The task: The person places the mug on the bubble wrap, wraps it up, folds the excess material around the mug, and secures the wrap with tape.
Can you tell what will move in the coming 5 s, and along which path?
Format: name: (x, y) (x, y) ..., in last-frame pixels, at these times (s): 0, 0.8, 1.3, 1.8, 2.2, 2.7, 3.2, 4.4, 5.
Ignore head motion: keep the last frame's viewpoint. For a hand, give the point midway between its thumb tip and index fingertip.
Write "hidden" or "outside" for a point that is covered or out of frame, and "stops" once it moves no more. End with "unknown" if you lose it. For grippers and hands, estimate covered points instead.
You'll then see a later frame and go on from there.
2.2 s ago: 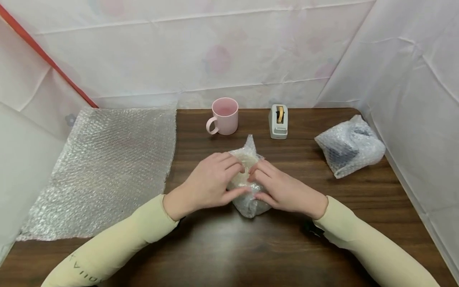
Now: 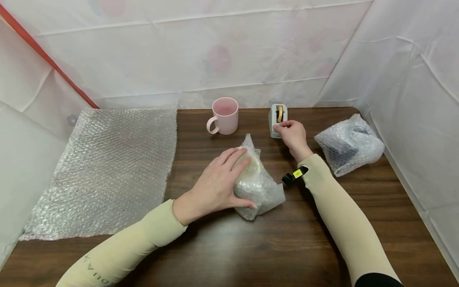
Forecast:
strip of clear tape: hidden hidden hidden (281, 134) (281, 136) (275, 141) (274, 149) (248, 163) (247, 166)
right hand: (272, 125) (273, 127) (276, 124) (279, 141) (278, 143) (274, 146) (274, 155) (250, 163) (250, 165)

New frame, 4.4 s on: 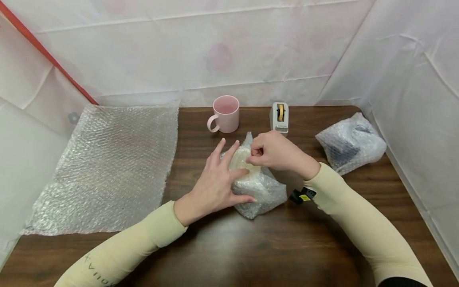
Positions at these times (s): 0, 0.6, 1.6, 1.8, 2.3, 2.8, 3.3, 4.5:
cream mug in bubble wrap: (254, 179) (253, 179) (252, 179) (253, 179) (253, 178) (253, 178) (253, 178) (292, 167)
left hand: (246, 187) (245, 187) (244, 187) (244, 187) (243, 188) (243, 188) (244, 187) (222, 180)
right hand: (249, 161) (249, 162) (247, 158) (248, 158) (253, 148) (247, 158) (246, 163) (288, 149)

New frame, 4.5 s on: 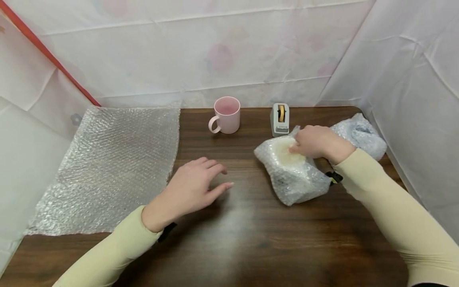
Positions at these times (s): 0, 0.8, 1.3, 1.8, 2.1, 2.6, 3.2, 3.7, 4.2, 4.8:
cream mug in bubble wrap: (293, 167) (307, 163) (306, 163) (306, 167) (305, 166) (303, 163) (299, 161) (291, 164) (265, 192) (253, 223)
left hand: (223, 180) (159, 165) (144, 173) (146, 172) (154, 169) (167, 165) (174, 157) (226, 158) (237, 178) (230, 206)
right hand: (289, 149) (315, 143) (308, 159) (314, 169) (314, 164) (315, 162) (310, 162) (299, 169) (276, 196) (267, 228)

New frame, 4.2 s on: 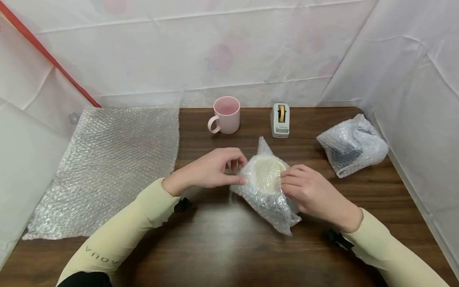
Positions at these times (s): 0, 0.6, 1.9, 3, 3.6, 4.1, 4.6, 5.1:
cream mug in bubble wrap: (267, 187) (257, 217) (258, 212) (257, 209) (257, 202) (256, 196) stops
left hand: (240, 175) (235, 202) (233, 209) (235, 197) (239, 203) (244, 222) (238, 215) (237, 216)
right hand: (278, 191) (270, 222) (274, 213) (269, 213) (256, 228) (248, 222) stops

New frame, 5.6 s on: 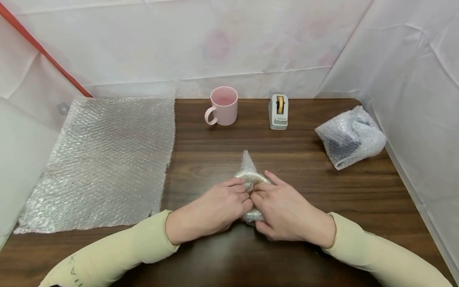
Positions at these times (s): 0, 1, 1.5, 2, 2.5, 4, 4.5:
cream mug in bubble wrap: (252, 191) (253, 192) (277, 167) (304, 144) (304, 142) (312, 150) (312, 150)
sheet of bubble wrap: (105, 163) (105, 163) (104, 163) (107, 164) (124, 179) (217, 194) hidden
left hand: (236, 206) (171, 169) (141, 166) (141, 169) (152, 174) (215, 168) unknown
right hand: (251, 214) (242, 212) (269, 183) (295, 152) (292, 149) (261, 192) unknown

